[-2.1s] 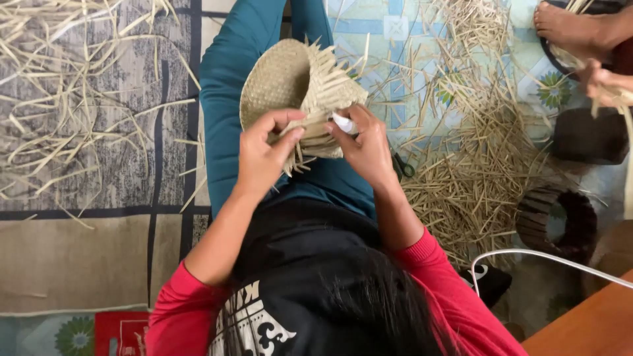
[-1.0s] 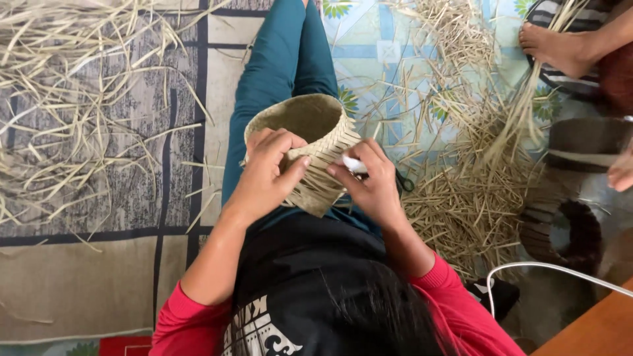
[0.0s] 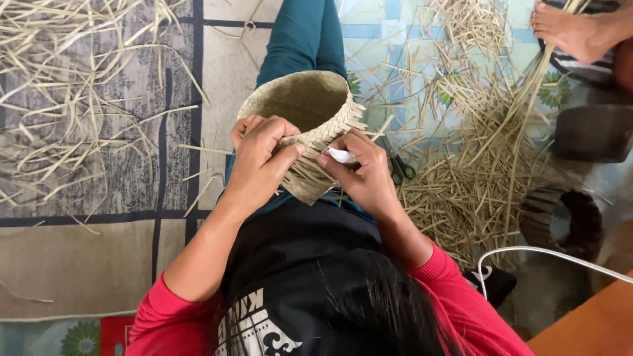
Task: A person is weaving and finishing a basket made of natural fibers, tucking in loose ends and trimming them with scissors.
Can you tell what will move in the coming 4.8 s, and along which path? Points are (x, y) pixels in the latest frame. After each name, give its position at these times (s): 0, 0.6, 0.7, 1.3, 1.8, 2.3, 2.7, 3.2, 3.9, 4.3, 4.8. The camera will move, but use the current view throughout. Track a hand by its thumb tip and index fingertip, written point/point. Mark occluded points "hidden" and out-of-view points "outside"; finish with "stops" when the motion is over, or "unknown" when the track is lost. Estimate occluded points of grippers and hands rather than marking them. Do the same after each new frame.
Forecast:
woven straw basket: (302, 131) (289, 138) (290, 135) (274, 134) (274, 131) (283, 134) (286, 128) (287, 131) stops
white-handled weaving tool: (340, 155) (333, 148) (332, 144) (326, 137) (329, 133) (330, 129) (341, 125) (356, 131) (348, 141) (343, 143) hidden
left hand: (305, 141)/(300, 143) (285, 146)/(279, 147) (285, 145)/(281, 146) (280, 143)/(277, 143) (286, 135)/(282, 138) (287, 116)/(293, 116) (286, 104)/(293, 115) (299, 116)/(296, 120) (299, 138)/(297, 140) (305, 135)/(297, 134) (300, 128)/(305, 138)
right hand: (320, 155)/(330, 156) (309, 159)/(319, 156) (308, 155)/(318, 152) (302, 153)/(308, 148) (305, 145)/(312, 145) (305, 134)/(315, 136) (318, 136)/(322, 135) (338, 135)/(345, 116) (316, 152)/(332, 144) (318, 149)/(326, 144) (342, 160)/(322, 140)

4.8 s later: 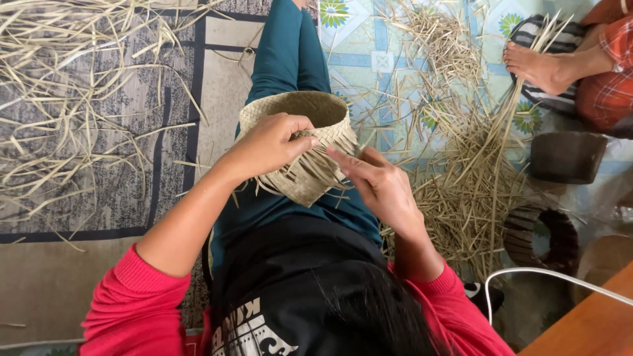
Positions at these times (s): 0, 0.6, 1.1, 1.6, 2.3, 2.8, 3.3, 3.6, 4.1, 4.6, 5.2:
left hand: (309, 138)/(312, 148) (306, 135)/(303, 148) (299, 136)/(299, 148) (297, 146)/(304, 130) (302, 153)/(307, 148) (299, 152)/(295, 151) (290, 149)/(283, 151) (286, 142)/(284, 145) (286, 134)/(279, 142) (296, 147)/(294, 115) (307, 154)/(318, 134)
right hand: (348, 168)/(330, 149) (352, 163)/(328, 144) (334, 159)/(318, 144) (335, 161)/(323, 145) (327, 167)/(312, 149) (327, 167)/(313, 149) (322, 174)/(308, 152) (322, 167)/(309, 148) (317, 165)/(304, 145) (328, 157)/(320, 145) (317, 160)/(314, 149)

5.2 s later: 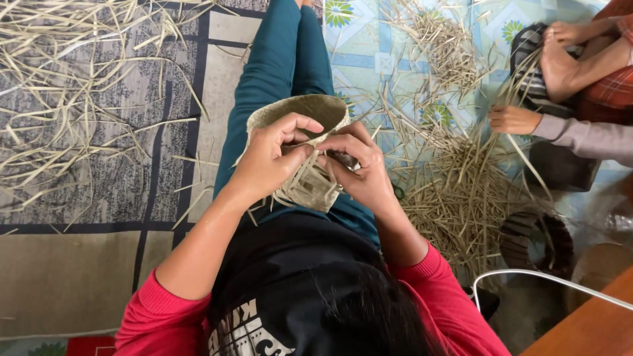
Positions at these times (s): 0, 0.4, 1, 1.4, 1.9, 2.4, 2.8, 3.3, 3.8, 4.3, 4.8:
woven straw basket: (302, 149) (296, 152) (298, 149) (301, 148) (304, 148) (308, 148) (306, 148) (306, 148) (299, 146) (291, 143) (301, 119)
left hand: (309, 150)/(321, 130) (307, 157)/(313, 128) (304, 140)/(310, 111) (316, 137)/(324, 111) (314, 140)/(323, 117) (313, 140)/(320, 124) (322, 142)/(321, 142) (321, 140)/(326, 134) (324, 139)/(327, 133) (322, 128)/(325, 129) (320, 115)/(325, 111)
right hand: (319, 156)/(317, 145) (317, 164)/(315, 154) (320, 152)/(310, 149) (328, 139)/(323, 137) (327, 150)/(323, 144) (322, 143)/(322, 143) (317, 143)/(321, 143) (329, 140)/(332, 143) (327, 131)/(331, 126) (330, 124)/(331, 118) (408, 132)/(408, 132)

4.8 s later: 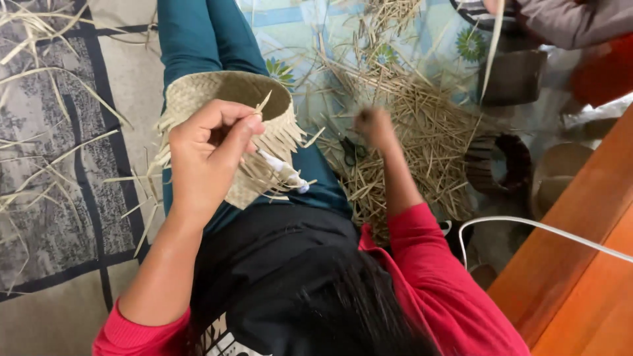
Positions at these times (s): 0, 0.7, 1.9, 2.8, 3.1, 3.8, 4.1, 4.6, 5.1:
woven straw basket: (231, 133) (241, 151) (242, 137) (236, 139) (245, 137) (266, 142) (238, 167) (239, 158) (230, 154)
black-handled scissors: (347, 145) (357, 171) (321, 139) (338, 160) stops
left hand: (252, 125)/(256, 121) (253, 107)/(254, 105) (284, 129)/(284, 123) (234, 145)/(236, 143) (240, 149)/(241, 147) (284, 171)/(287, 161) (263, 131)/(267, 126) (222, 125)/(221, 112) (195, 138)/(198, 135)
right hand: (359, 122)/(359, 123) (362, 182)/(368, 176) (347, 171)/(336, 135) (342, 177)/(347, 169) (339, 170)/(340, 160) (276, 160)/(275, 154) (270, 149)/(269, 142) (235, 144)/(229, 139) (237, 144)/(226, 141)

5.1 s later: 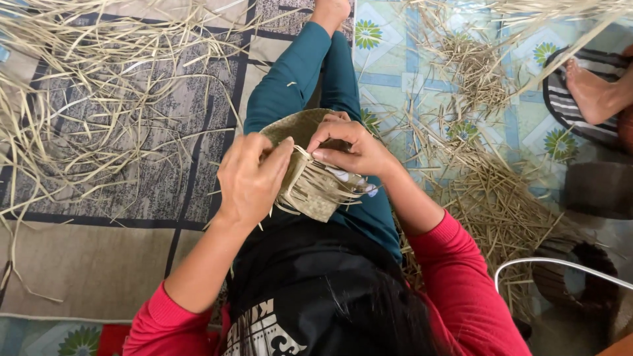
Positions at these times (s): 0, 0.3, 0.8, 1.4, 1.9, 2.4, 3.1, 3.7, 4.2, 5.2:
white-handled weaving tool: (344, 177) (344, 177) (344, 177) (344, 177) (344, 177) (343, 177) (342, 177) (336, 186) (340, 181) (331, 173)
left hand: (285, 144)/(289, 142) (309, 163)/(311, 157) (310, 180)/(306, 164) (298, 165)/(300, 164) (299, 165)/(305, 167) (311, 172)/(315, 171) (295, 165)/(297, 168) (290, 170)/(291, 173) (292, 174)/(292, 175) (295, 180)/(297, 180)
right hand: (316, 156)/(308, 151) (317, 173)/(321, 164) (313, 165)/(317, 171) (298, 166)/(304, 175) (312, 162)/(310, 156) (312, 164)/(314, 162) (340, 179)/(344, 175) (328, 194)/(334, 181) (330, 181)/(334, 175) (323, 170)/(332, 172)

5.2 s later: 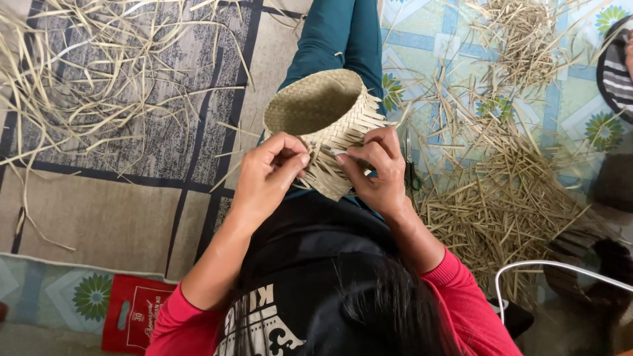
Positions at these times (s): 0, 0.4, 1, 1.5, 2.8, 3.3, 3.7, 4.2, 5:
left hand: (306, 158)/(308, 158) (304, 155)/(303, 156) (308, 150)/(306, 150) (323, 157)/(321, 157) (322, 166)/(319, 160) (325, 171)/(323, 165) (324, 163)/(324, 162) (324, 166)/(325, 163) (308, 156)/(304, 156)
right hand: (338, 151)/(349, 154) (334, 153)/(348, 149) (335, 148)/(347, 144) (338, 154)/(337, 145) (330, 160)/(331, 153) (327, 163)/(327, 158) (324, 162)/(327, 153) (330, 158)/(330, 156) (343, 157)/(347, 160)

